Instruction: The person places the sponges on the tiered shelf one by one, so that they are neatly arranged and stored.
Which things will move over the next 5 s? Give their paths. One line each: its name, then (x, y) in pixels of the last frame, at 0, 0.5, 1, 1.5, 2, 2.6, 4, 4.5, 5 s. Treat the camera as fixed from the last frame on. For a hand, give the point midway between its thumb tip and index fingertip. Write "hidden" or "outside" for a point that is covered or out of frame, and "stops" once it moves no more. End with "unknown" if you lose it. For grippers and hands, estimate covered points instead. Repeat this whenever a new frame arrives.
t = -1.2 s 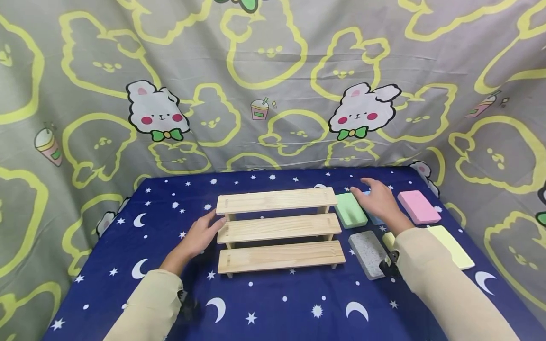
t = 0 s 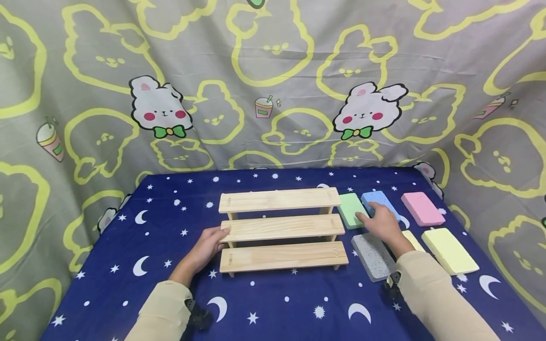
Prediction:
green sponge: (352, 210) (354, 210) (352, 209) (354, 205) (356, 193) (349, 178) (291, 196) (278, 200) (268, 199)
right hand: (366, 208) (359, 213) (356, 216) (359, 208) (365, 196) (359, 181) (300, 197) (287, 199) (276, 199)

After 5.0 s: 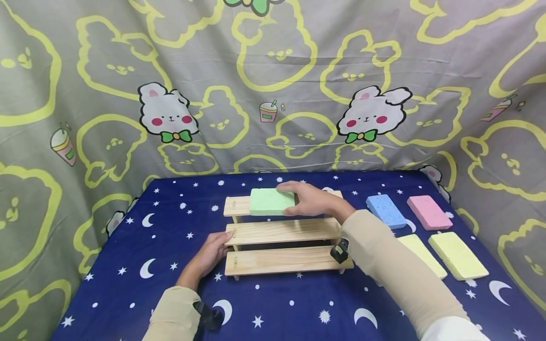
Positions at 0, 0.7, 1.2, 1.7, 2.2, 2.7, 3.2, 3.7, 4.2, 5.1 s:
green sponge: (272, 202) (259, 202) stops
right hand: (280, 201) (266, 200) (271, 200) (284, 197) (303, 198) (326, 198) (348, 204) (368, 221) (387, 247) (380, 259)

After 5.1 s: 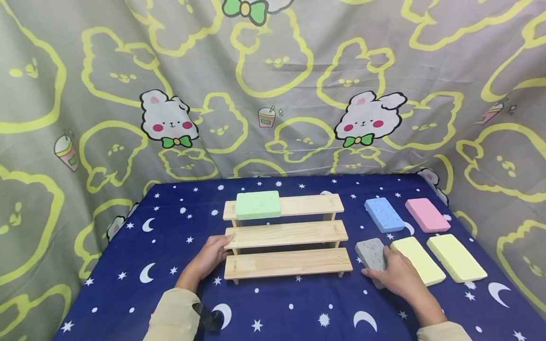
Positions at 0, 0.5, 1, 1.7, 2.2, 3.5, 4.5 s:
gray sponge: (376, 260) (375, 249) (374, 219) (341, 207) (323, 206) (306, 201) (305, 200)
right hand: (378, 261) (380, 247) (378, 220) (346, 208) (326, 205) (304, 201) (308, 197)

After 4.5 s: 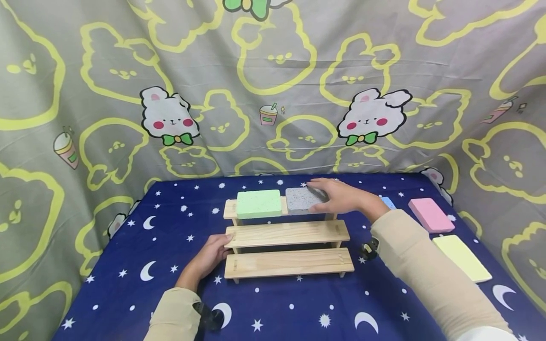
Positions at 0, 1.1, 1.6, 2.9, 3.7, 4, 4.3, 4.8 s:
blue sponge: (387, 206) (387, 206) (387, 206) (385, 214) (382, 213) (381, 211) (378, 205) (373, 197)
right hand: (309, 197) (358, 182) (382, 193) (391, 219) (392, 217) (391, 214) (388, 208) (384, 199)

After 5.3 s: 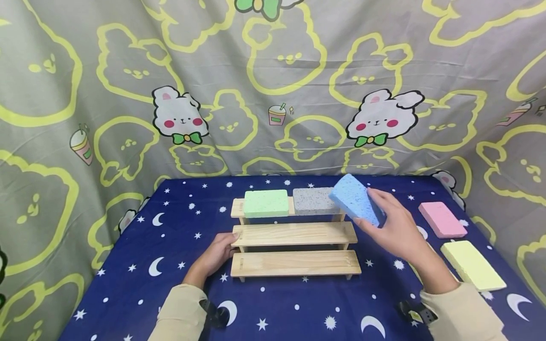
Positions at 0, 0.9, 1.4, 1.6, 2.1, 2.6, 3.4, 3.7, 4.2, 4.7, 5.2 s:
blue sponge: (357, 202) (284, 243) (270, 236) stops
right hand: (365, 206) (289, 243) (273, 238) (273, 237) (273, 240) (273, 240) (299, 240) (313, 240) (338, 241) (368, 237) (400, 242)

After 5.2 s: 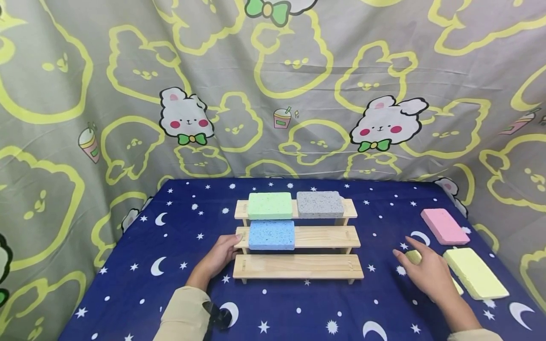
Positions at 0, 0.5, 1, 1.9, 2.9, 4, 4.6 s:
yellow sponge: (433, 273) (432, 274) (431, 273) (429, 273) (424, 268) (394, 252) (363, 248)
right hand: (404, 247) (435, 274) (434, 279) (433, 284) (429, 271) (400, 257) (367, 250)

